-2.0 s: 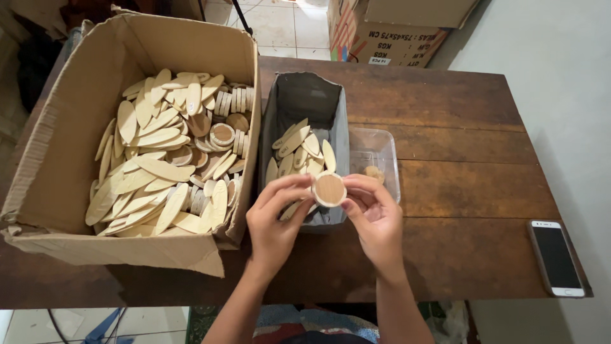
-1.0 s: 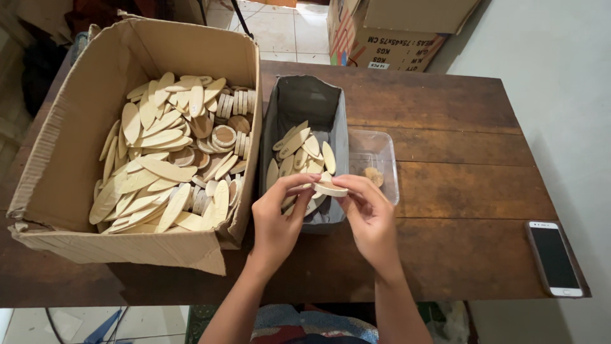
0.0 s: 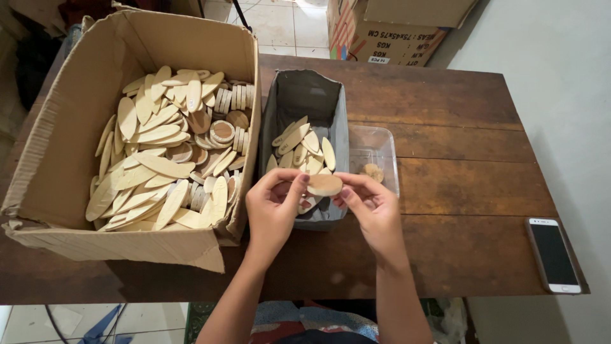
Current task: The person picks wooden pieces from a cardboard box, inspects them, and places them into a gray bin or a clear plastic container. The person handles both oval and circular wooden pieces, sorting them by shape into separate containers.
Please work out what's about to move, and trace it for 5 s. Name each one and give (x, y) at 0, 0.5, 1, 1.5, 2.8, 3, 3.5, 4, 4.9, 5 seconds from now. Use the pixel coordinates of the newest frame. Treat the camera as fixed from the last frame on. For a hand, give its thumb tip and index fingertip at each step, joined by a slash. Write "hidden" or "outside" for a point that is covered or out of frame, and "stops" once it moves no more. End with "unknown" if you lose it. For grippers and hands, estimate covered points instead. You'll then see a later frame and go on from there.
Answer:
round wooden disc: (325, 184) (330, 189) (389, 150) (372, 172) stops
round wooden disc: (198, 121) (198, 121) (198, 121) (198, 121) (223, 93) (298, 146) (325, 191) (317, 195) stops
left hand: (305, 177)/(307, 176) (313, 180)/(310, 180) (256, 272)/(260, 255) (236, 271)/(241, 259) (225, 97)/(225, 91) (281, 161)/(290, 159) (319, 212)/(309, 191) (316, 211)/(304, 179) (313, 208)/(312, 180) (312, 206)/(312, 180)
right hand: (343, 188)/(337, 171) (352, 183)/(345, 173) (404, 148)/(398, 141) (378, 164)/(380, 164) (374, 193)/(372, 186) (367, 191)/(364, 182) (333, 204)/(338, 179) (312, 215)/(321, 180) (319, 208)/(315, 179) (319, 207)/(315, 180)

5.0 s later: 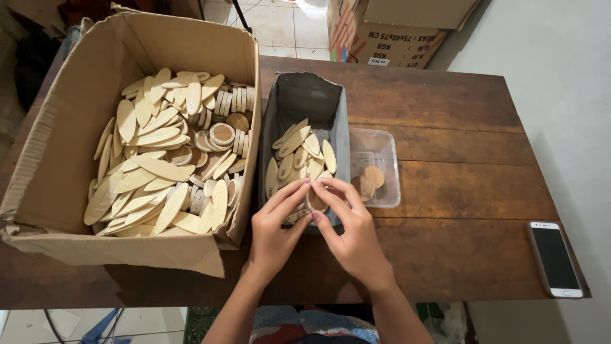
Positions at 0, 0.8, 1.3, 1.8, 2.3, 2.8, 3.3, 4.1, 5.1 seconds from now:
round wooden disc: (317, 198) (328, 185) (326, 185) (324, 190) (324, 188) (320, 193) (350, 192) (376, 178) (373, 176)
left hand: (310, 210)/(310, 184) (324, 203)/(316, 170) (309, 197)/(306, 180) (312, 199)/(297, 176) (313, 199)/(305, 181) (307, 196)/(302, 189) (310, 215)/(307, 183) (272, 258)/(270, 243) (222, 143)/(222, 128)
right hand: (317, 211)/(313, 183) (320, 206)/(332, 166) (320, 206)/(338, 165) (332, 198)/(339, 170) (339, 196)/(345, 176) (342, 191)/(334, 189) (362, 204)/(364, 196) (377, 198)/(371, 165) (388, 192)/(400, 159)

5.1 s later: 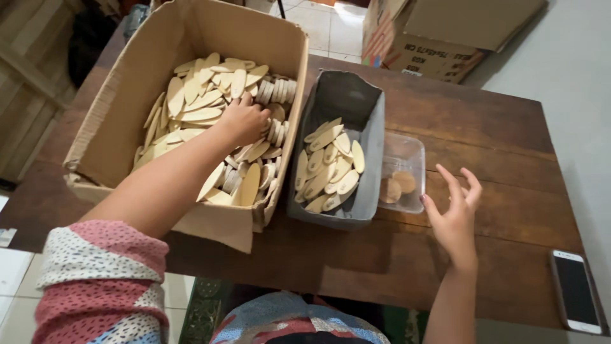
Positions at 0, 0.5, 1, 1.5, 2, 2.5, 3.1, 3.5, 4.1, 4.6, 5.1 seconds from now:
round wooden disc: (259, 122) (288, 83) (357, 180) (351, 189) (360, 187) (357, 187) (362, 197) (361, 181) (361, 184) (364, 191) (443, 175)
left hand: (260, 131)/(262, 117) (278, 102)/(283, 58) (356, 201)/(350, 157) (343, 206)/(341, 171) (347, 200)/(343, 179) (343, 192)/(346, 173) (351, 201)/(351, 182) (345, 187)/(352, 178) (350, 189)/(350, 178) (354, 199)/(348, 192) (294, 254)/(290, 236)
right hand: (422, 198)/(439, 167) (430, 200)/(449, 178) (386, 202)/(394, 175) (363, 201)/(370, 185) (380, 191)/(376, 184) (373, 186)/(369, 172) (373, 181)/(372, 185) (373, 191)/(378, 178) (372, 190)/(379, 188) (355, 206)/(377, 177) (437, 187)/(449, 159)

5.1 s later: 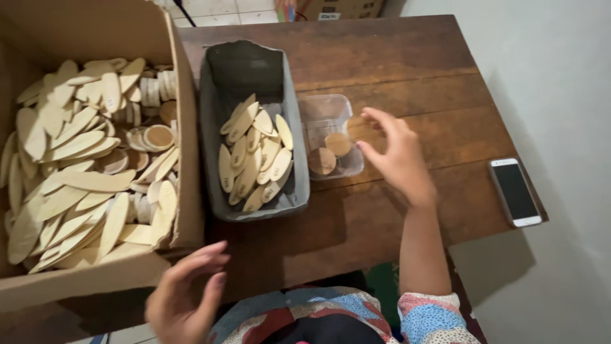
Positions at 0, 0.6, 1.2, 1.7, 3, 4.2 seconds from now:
round wooden disc: (361, 130) (336, 142) stops
round wooden disc: (158, 137) (158, 137) (158, 137) (159, 139) (265, 171) (269, 166)
left hand: (223, 274)/(211, 259) (189, 290)/(179, 283) (128, 139)/(151, 131) (155, 150)/(167, 133) (262, 192)/(237, 157) (259, 173)/(258, 168)
right hand: (360, 145)/(363, 112) (341, 158)/(338, 132) (364, 162)/(369, 140) (374, 168)/(379, 150) (277, 186)/(285, 157) (279, 162)/(274, 155)

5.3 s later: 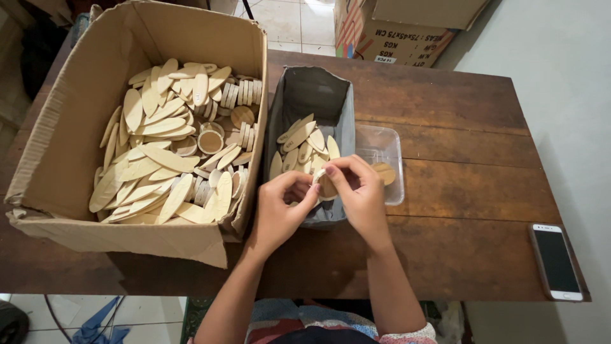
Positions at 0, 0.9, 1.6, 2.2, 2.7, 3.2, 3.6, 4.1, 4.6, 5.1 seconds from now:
round wooden disc: (326, 183) (324, 182) (326, 170) (337, 172) (337, 178) (402, 163) (389, 171) stops
left hand: (319, 188)/(317, 183) (311, 170)/(313, 181) (319, 186)/(309, 160) (316, 180)/(313, 171) (317, 180)/(321, 188) (291, 234)/(295, 226) (276, 249)/(277, 241) (279, 251)/(280, 243) (266, 256)/(266, 250) (227, 114)/(228, 113)
right hand: (325, 165)/(321, 168) (347, 161)/(326, 159) (340, 174)/(340, 154) (354, 179)/(344, 162) (327, 196)/(343, 167) (396, 177)/(402, 147) (385, 185)/(386, 163) (385, 188)/(387, 161) (422, 198)/(410, 180) (389, 172)/(385, 155)

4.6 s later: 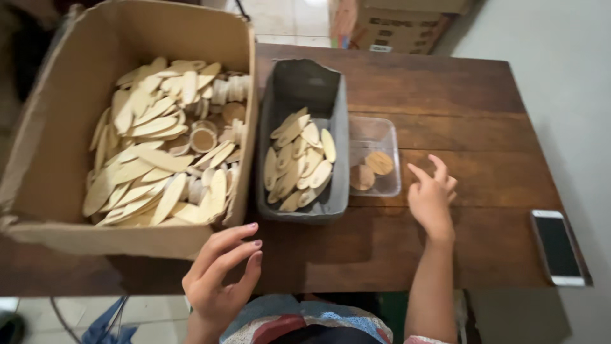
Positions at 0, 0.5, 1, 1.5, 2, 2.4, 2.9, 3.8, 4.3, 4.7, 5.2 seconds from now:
round wooden disc: (202, 140) (202, 140) (209, 133) (256, 121) (324, 172) (323, 170) (325, 176) (325, 168) stops
left hand: (258, 252)/(258, 246) (217, 110)/(217, 109) (209, 139)/(213, 130) (244, 115)/(245, 120) (318, 192)/(310, 165) (315, 188)/(305, 162) (314, 180)/(314, 157) (308, 170)/(309, 149) (316, 174)/(313, 164) (307, 170)/(305, 151) (302, 171)/(307, 153)
right hand: (420, 187)/(406, 169) (383, 163)/(378, 145) (331, 169)/(322, 152) (341, 170)/(334, 156) (336, 173)/(335, 151) (335, 173)/(334, 151) (341, 169)/(338, 155) (336, 182)/(337, 159) (347, 162)/(335, 165) (335, 184)/(340, 151) (335, 179)/(338, 152)

